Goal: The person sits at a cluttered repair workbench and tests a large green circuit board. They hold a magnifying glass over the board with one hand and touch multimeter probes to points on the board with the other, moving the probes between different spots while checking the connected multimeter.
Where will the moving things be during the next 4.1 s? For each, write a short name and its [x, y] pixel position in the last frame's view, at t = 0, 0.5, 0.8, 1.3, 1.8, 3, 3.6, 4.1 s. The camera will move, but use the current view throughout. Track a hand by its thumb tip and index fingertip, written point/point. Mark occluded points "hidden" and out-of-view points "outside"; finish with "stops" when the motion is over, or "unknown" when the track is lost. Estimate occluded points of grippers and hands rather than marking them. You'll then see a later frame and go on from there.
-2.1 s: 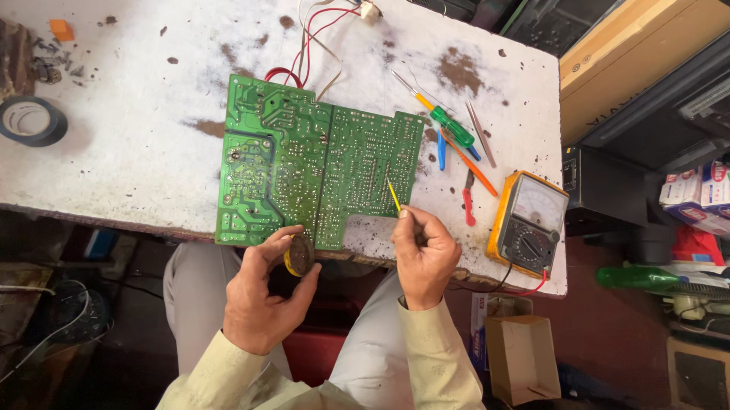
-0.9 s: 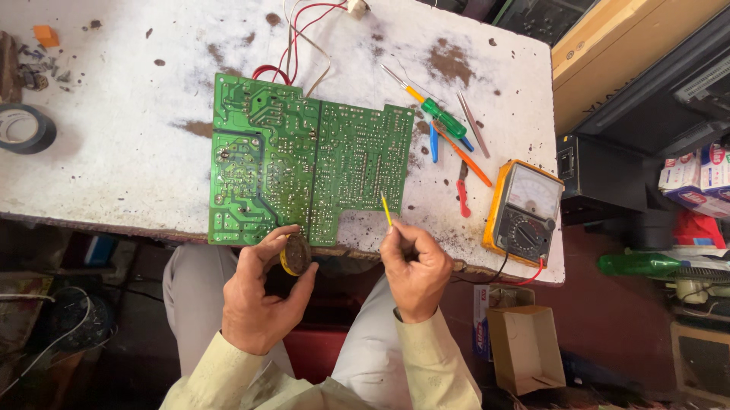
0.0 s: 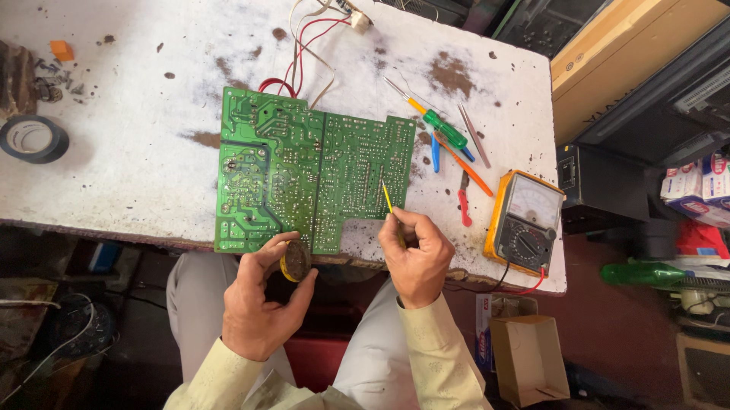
small yellow screwdriver: [389, 204] [385, 212] [385, 225] [279, 178] [163, 127] stops
small round flux tin: [295, 261] [295, 261] [241, 250] [125, 189] stops
yellow corded soldering iron: hidden hidden outside outside outside [509, 323] [487, 311] [458, 292]
left hand: [313, 274]/[281, 250] [313, 276]/[280, 248] [272, 260]/[223, 239] [163, 194]/[101, 167] [15, 198]/outside [319, 387]/[322, 374] [300, 392]/[294, 388] [191, 251]/[180, 254]
right hand: [388, 218]/[396, 212] [379, 224]/[385, 215] [387, 248]/[389, 237] [173, 141]/[176, 139] [131, 206]/[124, 188] [526, 330]/[516, 313] [506, 316]/[487, 295] [451, 281]/[431, 298]

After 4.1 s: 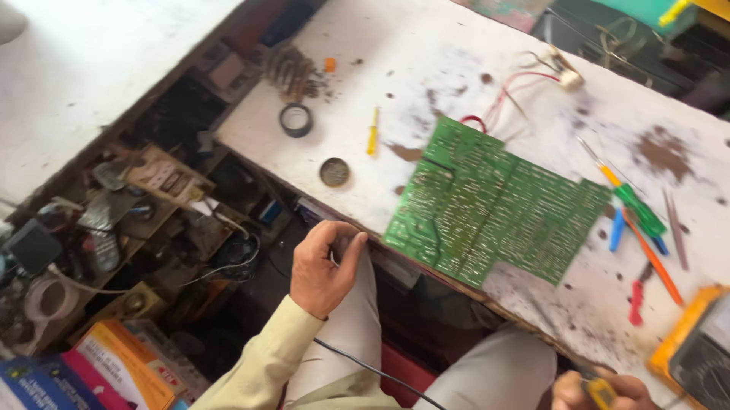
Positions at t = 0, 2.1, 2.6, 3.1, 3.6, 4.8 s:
yellow corded soldering iron: [598, 389] [668, 404] outside outside outside outside
left hand: [363, 235]/[355, 233] [412, 299]/[426, 271] [418, 254]/[415, 236] [441, 209]/[440, 185] [442, 208]/[439, 182] [435, 235]/[436, 204]
right hand: [590, 375]/[556, 380] outside outside outside outside outside

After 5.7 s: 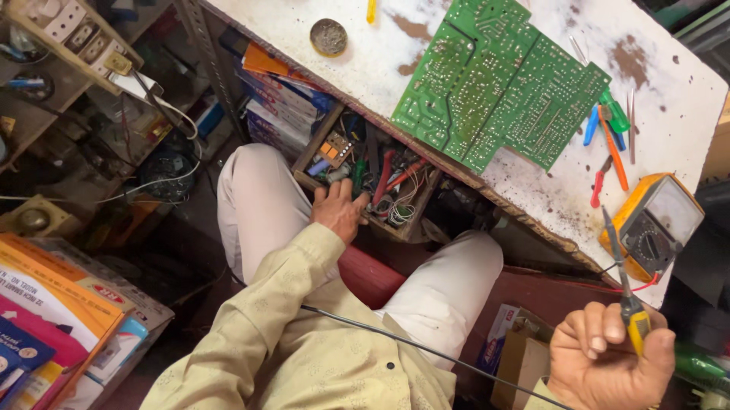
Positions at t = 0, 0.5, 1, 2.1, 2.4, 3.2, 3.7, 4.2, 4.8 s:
yellow corded soldering iron: [635, 320] [644, 327] [641, 318] [632, 365] [632, 347] [588, 306] [578, 358] outside outside
left hand: [368, 212]/[369, 195] [365, 229]/[363, 210] [366, 225]/[367, 207] [394, 122]/[403, 104] [387, 128]/[395, 107] [376, 250]/[381, 240] [370, 258]/[370, 248] [382, 281]/[383, 265] [386, 282]/[388, 265]
right hand: [669, 344]/[634, 343] [684, 349]/[647, 337] [674, 346]/[639, 344] [665, 379]/[659, 352] [659, 364]/[650, 335] [608, 310]/[589, 309] [599, 368]/[583, 351] outside outside

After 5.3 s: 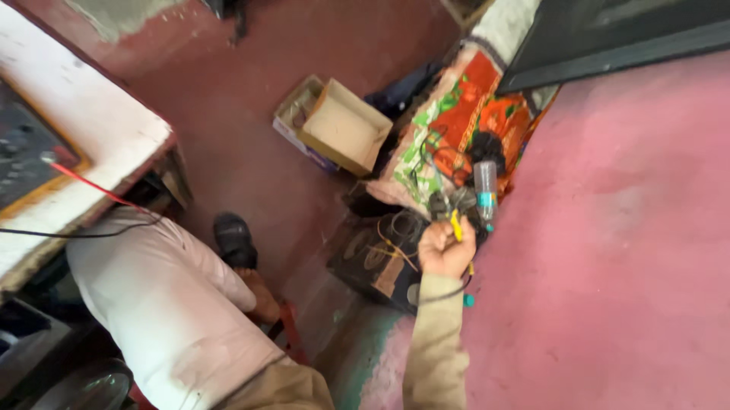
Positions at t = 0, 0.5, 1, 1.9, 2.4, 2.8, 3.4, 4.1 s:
yellow corded soldering iron: [455, 222] [301, 202] outside hidden [139, 136] [90, 211] outside outside
left hand: [173, 359]/[147, 349] outside outside outside outside outside outside outside
right hand: [468, 214]/[454, 223] [331, 181]/[302, 214] outside unknown

